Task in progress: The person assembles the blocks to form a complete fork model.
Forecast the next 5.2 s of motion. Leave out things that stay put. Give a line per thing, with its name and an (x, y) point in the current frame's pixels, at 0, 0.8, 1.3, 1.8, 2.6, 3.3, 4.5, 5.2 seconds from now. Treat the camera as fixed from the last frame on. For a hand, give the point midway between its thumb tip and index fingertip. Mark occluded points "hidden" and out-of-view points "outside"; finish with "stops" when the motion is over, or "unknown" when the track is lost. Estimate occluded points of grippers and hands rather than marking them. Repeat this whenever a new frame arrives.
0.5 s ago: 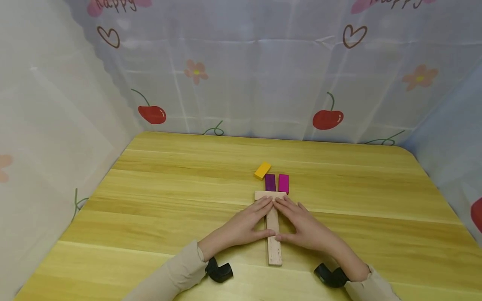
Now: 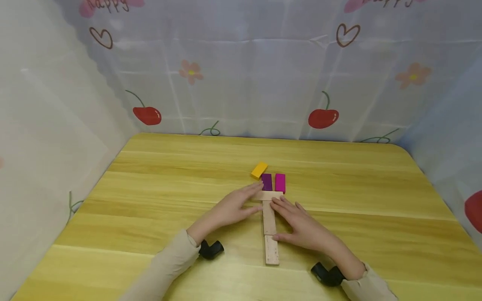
yellow block: (259, 170) (259, 169) (259, 171) (250, 175) (250, 179) (250, 182) (256, 185) (256, 185)
left hand: (265, 195) (263, 168) (261, 171) (253, 175) (252, 180) (252, 182) (268, 171) (269, 172)

